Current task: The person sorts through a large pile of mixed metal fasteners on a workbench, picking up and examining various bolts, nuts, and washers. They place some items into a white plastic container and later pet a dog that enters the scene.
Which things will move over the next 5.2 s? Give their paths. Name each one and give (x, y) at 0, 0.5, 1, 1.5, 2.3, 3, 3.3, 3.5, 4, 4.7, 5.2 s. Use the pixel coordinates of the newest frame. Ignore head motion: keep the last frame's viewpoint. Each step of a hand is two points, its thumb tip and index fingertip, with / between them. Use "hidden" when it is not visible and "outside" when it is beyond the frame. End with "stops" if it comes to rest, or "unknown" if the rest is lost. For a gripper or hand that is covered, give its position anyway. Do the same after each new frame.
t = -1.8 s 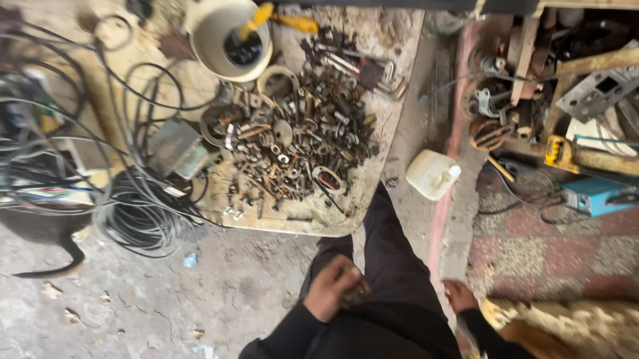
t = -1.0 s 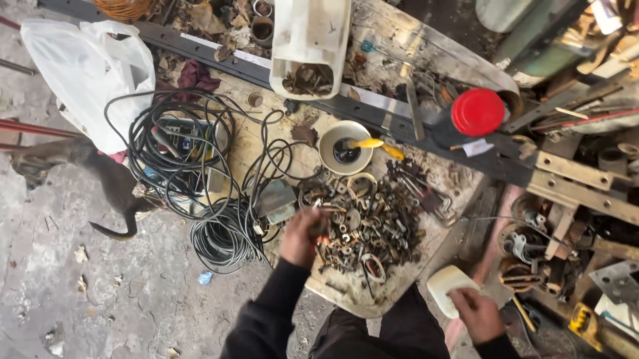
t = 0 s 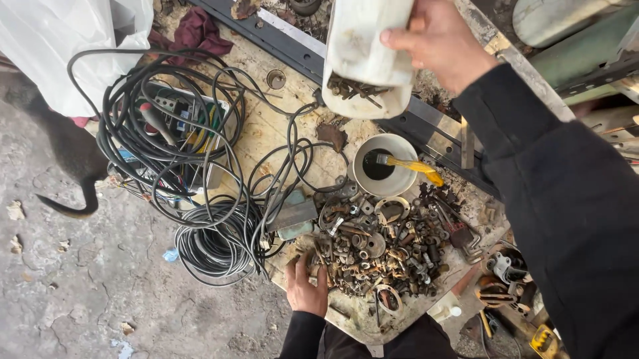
white cut-open plastic jug: (369, 55) (449, 151) (356, 248) (346, 233) (313, 237) (572, 255) (546, 265) (560, 271) (550, 275) (509, 273) (529, 282)
silver bolt: hidden hidden hidden hidden hidden (601, 327) (587, 326) (584, 326) (578, 325) (530, 317) (548, 333)
left hand: (322, 268)/(304, 255) (327, 217)/(358, 209) (345, 220)/(377, 225) (330, 233)/(344, 232) (344, 232)/(341, 218) (333, 231)/(331, 210) (344, 227)/(347, 208) (351, 220)/(367, 202) (367, 227)/(395, 218) (411, 289)/(427, 265) (366, 211)/(380, 195)
right hand: (385, 35)/(384, 12) (430, 217)/(438, 187) (368, 309)/(371, 280) (381, 274)/(366, 263) (359, 297)/(356, 283) outside/(619, 264) outside/(589, 269) (634, 297)/(584, 281) (607, 292)/(569, 288) (552, 285)/(528, 278) (576, 303)/(549, 292)

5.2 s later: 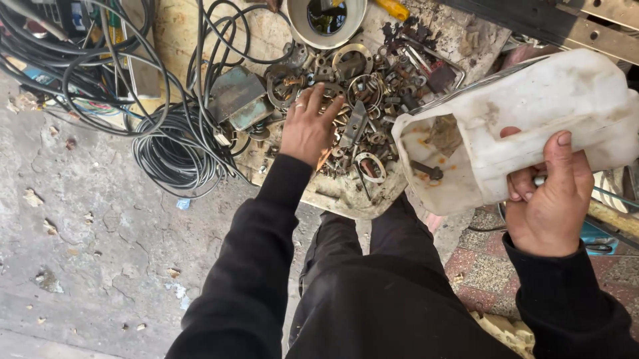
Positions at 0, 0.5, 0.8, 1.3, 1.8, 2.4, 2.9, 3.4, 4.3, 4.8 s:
white cut-open plastic jug: (514, 130) (494, 126) (477, 125) (479, 125) (480, 131) (512, 129) (511, 129) (512, 130) (507, 135) (505, 136)
silver bolt: (539, 181) (523, 169) (506, 168) (512, 170) (511, 175) (541, 179) (542, 178) (539, 177) (537, 182) (532, 186)
flat round metal plate with holes: (327, 96) (373, 122) (413, 145) (437, 128) (437, 128) (437, 128) (437, 128) (437, 128) hidden hidden
wide metal ring: (352, 62) (352, 62) (352, 62) (352, 62) hidden hidden hidden (372, 110) hidden hidden
left hand: (325, 114)/(334, 90) (320, 125)/(316, 113) (401, 178)/(409, 153) (272, 109)/(269, 113) (352, 81)/(368, 59) (352, 98)/(360, 71) (359, 89)/(351, 78) (360, 116)/(372, 99) (364, 100)/(370, 84) (450, 167)/(458, 143)
right hand: (570, 134)/(539, 134) (552, 123)/(520, 124) (532, 122)/(496, 127) (539, 121)/(503, 126) (535, 129)/(502, 129) (575, 133)/(534, 132) (574, 134)/(530, 132) (574, 132)/(534, 131) (572, 139)/(532, 133) (565, 145)/(526, 140)

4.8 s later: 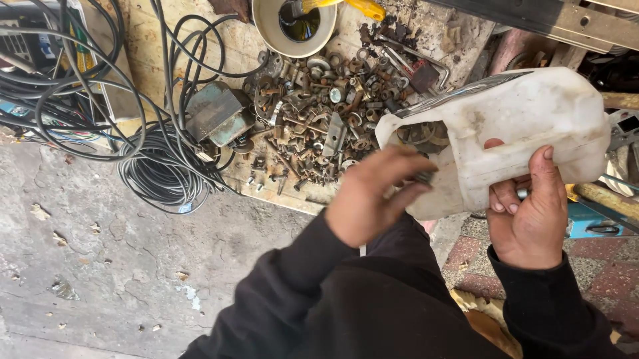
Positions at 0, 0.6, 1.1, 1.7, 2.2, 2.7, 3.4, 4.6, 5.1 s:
white cut-open plastic jug: (492, 138) (506, 140) (507, 142) (500, 144) (494, 138) (495, 135) (476, 144) (478, 138) (480, 136)
silver bolt: (522, 192) (538, 189) (533, 194) (533, 193) (528, 188) (528, 188) (509, 196) (513, 191) (518, 188)
flat grey metal bracket: (333, 135) (362, 150) (398, 170) (435, 161) stops
left hand: (427, 185)/(432, 161) (334, 133)/(327, 114) (396, 182)/(384, 171) (315, 139)/(313, 131) (320, 147)/(335, 114) (327, 136)/(331, 121) (389, 198)/(387, 183) (308, 129)/(296, 103) (285, 132)/(286, 128)
right hand: (556, 148)/(516, 140) (576, 146)/(534, 144) (569, 151)/(527, 151) (567, 147)/(528, 147) (566, 144)/(524, 133) (562, 148)/(521, 142) (543, 153)/(500, 153) (548, 147)/(508, 136) (552, 145)/(510, 135)

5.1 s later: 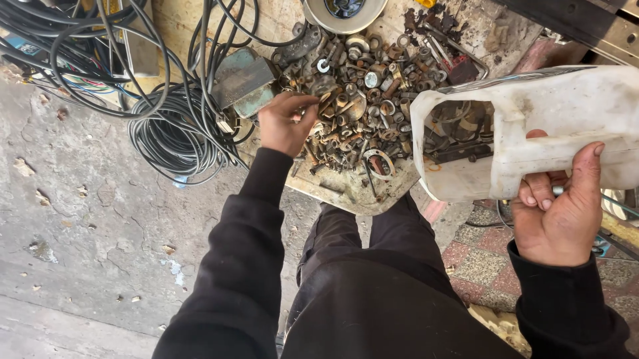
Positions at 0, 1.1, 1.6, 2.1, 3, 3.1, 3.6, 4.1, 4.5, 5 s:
white cut-open plastic jug: (526, 133) (516, 136) (512, 129) (509, 123) (506, 124) (506, 126) (514, 125) (518, 127) (523, 126) (523, 124)
silver bolt: (558, 189) (550, 189) (556, 179) (555, 174) (553, 173) (553, 174) (542, 176) stops
long rusty bolt: hidden (318, 93) (318, 93) (318, 93) (293, 97) (292, 100) (347, 136) (400, 149) (417, 148) (417, 151)
left hand: (313, 105)/(315, 101) (334, 135)/(325, 113) (325, 126)/(325, 102) (322, 128)/(321, 103) (310, 106)/(310, 94) (310, 108)/(309, 96) (366, 150)/(368, 133) (417, 163)/(422, 148) (429, 158)/(438, 142) (436, 158)/(445, 142)
right hand: (606, 148)/(558, 136) (599, 150)/(555, 137) (602, 144)/(560, 137) (602, 138)/(559, 131) (598, 141)/(555, 136) (598, 141)/(556, 136) (590, 137)/(547, 129) (591, 142)/(547, 128) stops

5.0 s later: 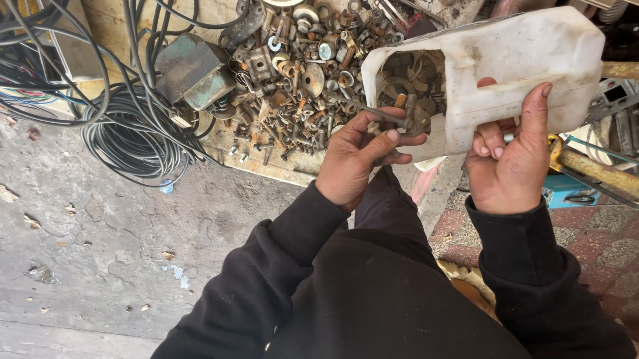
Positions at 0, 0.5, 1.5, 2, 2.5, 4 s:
silver bolt: (508, 138) (508, 138) (506, 142) (508, 142) (505, 143) (481, 148)
long rusty bolt: (374, 130) (375, 136) (373, 140) (375, 140) (401, 129) hidden
left hand: (394, 133)/(402, 115) (395, 141)/(403, 126) (398, 155)/(385, 130) (398, 156)/(388, 122) (406, 153)/(415, 92) (466, 177)/(471, 160)
right hand: (554, 90)/(510, 81) (553, 91)/(507, 80) (552, 94)/(504, 85) (554, 93)/(505, 85) (552, 96)/(504, 87) (535, 118)/(491, 88)

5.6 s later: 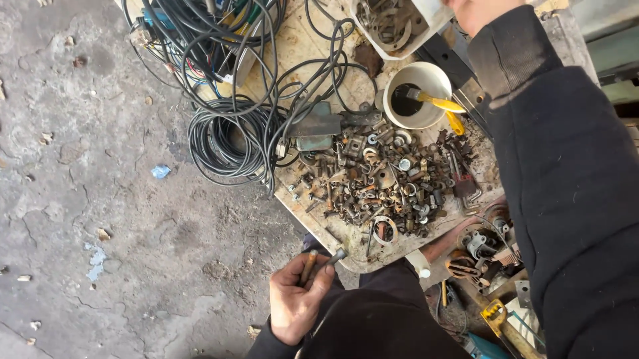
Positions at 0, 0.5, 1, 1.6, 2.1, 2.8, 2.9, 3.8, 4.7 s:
silver bolt: (333, 259) (368, 214) (409, 230) (418, 233) (415, 227) (467, 220) (464, 226) (431, 241) (429, 219)
long rusty bolt: (308, 267) (333, 225) (373, 239) (384, 238) (382, 232) hidden hidden hidden hidden
large rusty washer: (385, 177) (385, 177) (385, 177) (385, 177) (385, 177) (385, 177) (385, 177) (380, 162) (360, 156)
left hand: (329, 270)/(328, 268) (360, 230)/(356, 222) (389, 250)/(383, 226) (389, 250)/(392, 226) (383, 244)/(391, 219) (371, 52)/(368, 45) unknown

